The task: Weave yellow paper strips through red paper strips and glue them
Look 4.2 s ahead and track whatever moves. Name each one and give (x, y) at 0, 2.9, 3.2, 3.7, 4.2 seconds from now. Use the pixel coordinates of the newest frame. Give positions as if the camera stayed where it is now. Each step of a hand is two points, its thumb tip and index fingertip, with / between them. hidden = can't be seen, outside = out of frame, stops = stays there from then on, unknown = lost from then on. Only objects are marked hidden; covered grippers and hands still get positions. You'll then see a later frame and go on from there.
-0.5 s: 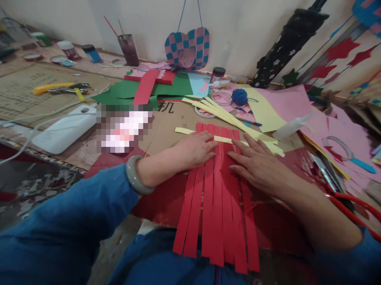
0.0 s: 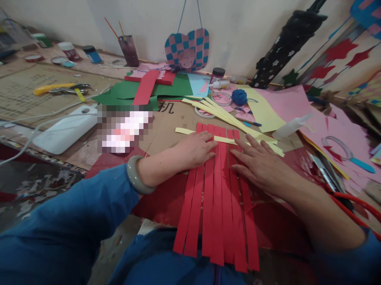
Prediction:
red paper strip: (226, 192) (235, 162) (239, 156) (242, 172) (236, 195)
right hand: (231, 164)/(229, 153) (241, 167)/(238, 167) (244, 161)/(232, 150) (241, 166)/(234, 154) (229, 179)/(221, 169)

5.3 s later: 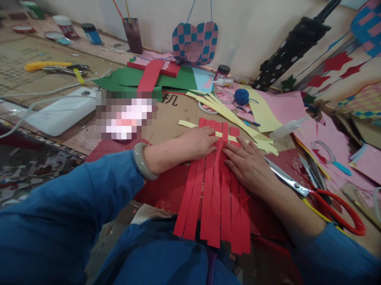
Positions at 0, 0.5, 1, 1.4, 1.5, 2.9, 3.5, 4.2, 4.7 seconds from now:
red paper strip: (243, 194) (243, 194) (243, 194) (243, 191) (244, 191) (242, 185) stops
yellow paper strip: (220, 135) (220, 135) (220, 135) (230, 137) stops
right hand: (226, 159)/(221, 151) (225, 159)/(220, 151) (248, 156)/(242, 149) (234, 174)/(229, 162) (232, 173)/(228, 160) (255, 193)/(246, 187) (255, 200)/(246, 196) (261, 212)/(248, 200) (260, 209)/(259, 209)

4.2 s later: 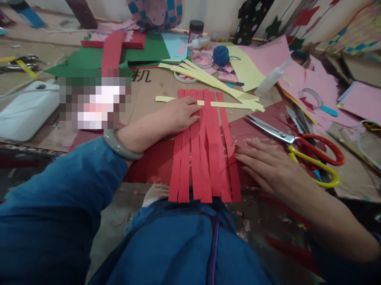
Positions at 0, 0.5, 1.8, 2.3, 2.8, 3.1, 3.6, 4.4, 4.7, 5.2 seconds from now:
red paper strip: (230, 147) (230, 147) hidden hidden outside outside (303, 68) (225, 146) stops
right hand: (249, 166)/(237, 159) (247, 163)/(247, 164) unknown

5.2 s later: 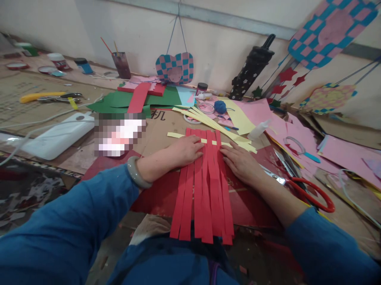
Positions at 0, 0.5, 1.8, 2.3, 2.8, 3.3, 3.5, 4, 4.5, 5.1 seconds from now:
yellow paper strip: (214, 142) (214, 142) (214, 142) (215, 143) (215, 143) (204, 141) stops
left hand: (202, 152)/(201, 148) (202, 152)/(201, 148) (203, 143)/(204, 136) (195, 148)/(197, 144) (186, 143)/(189, 142) (188, 151)/(195, 150) (188, 153)/(195, 151) (188, 153)/(194, 152) (187, 154)/(195, 152) (179, 142)/(185, 138)

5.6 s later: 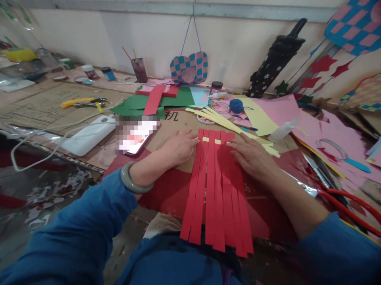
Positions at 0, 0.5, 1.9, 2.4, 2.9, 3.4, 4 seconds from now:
white glue bottle: (282, 131) (282, 131) (282, 131) (282, 131) (294, 126) (306, 121) hidden
left hand: (193, 146)/(199, 144) (192, 150)/(199, 153) (197, 154)/(203, 156) (196, 154)/(206, 153) (201, 151)/(209, 147) (202, 150)/(209, 147) (202, 147)/(208, 146)
right hand: (231, 151)/(223, 147) (210, 169)/(203, 162) (213, 166)/(208, 160) (233, 152)/(227, 140) unknown

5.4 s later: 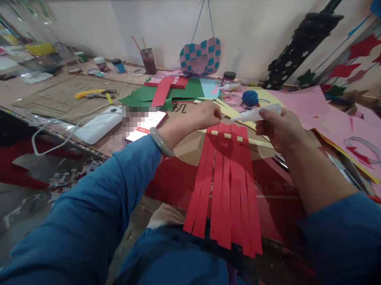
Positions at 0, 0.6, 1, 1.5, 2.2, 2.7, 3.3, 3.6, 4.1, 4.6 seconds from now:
white glue bottle: (258, 114) (257, 116) (258, 117) (262, 110) (302, 93) (257, 109) (232, 109) (229, 112) stops
left hand: (214, 121)/(220, 123) (212, 122)/(217, 124) (217, 125)/(223, 130) (217, 122)/(220, 126) (216, 118)/(220, 124) (218, 131)/(223, 125) (217, 136)/(217, 123) (218, 138)/(215, 124) stops
right hand: (253, 112)/(259, 113) (251, 115)/(257, 115) (253, 114)/(258, 115) (256, 113)/(269, 106) (274, 110)/(288, 101) (242, 121)/(247, 117) (226, 124)/(227, 118) (226, 126)/(228, 120) (225, 124)/(227, 121) (225, 124)/(226, 119)

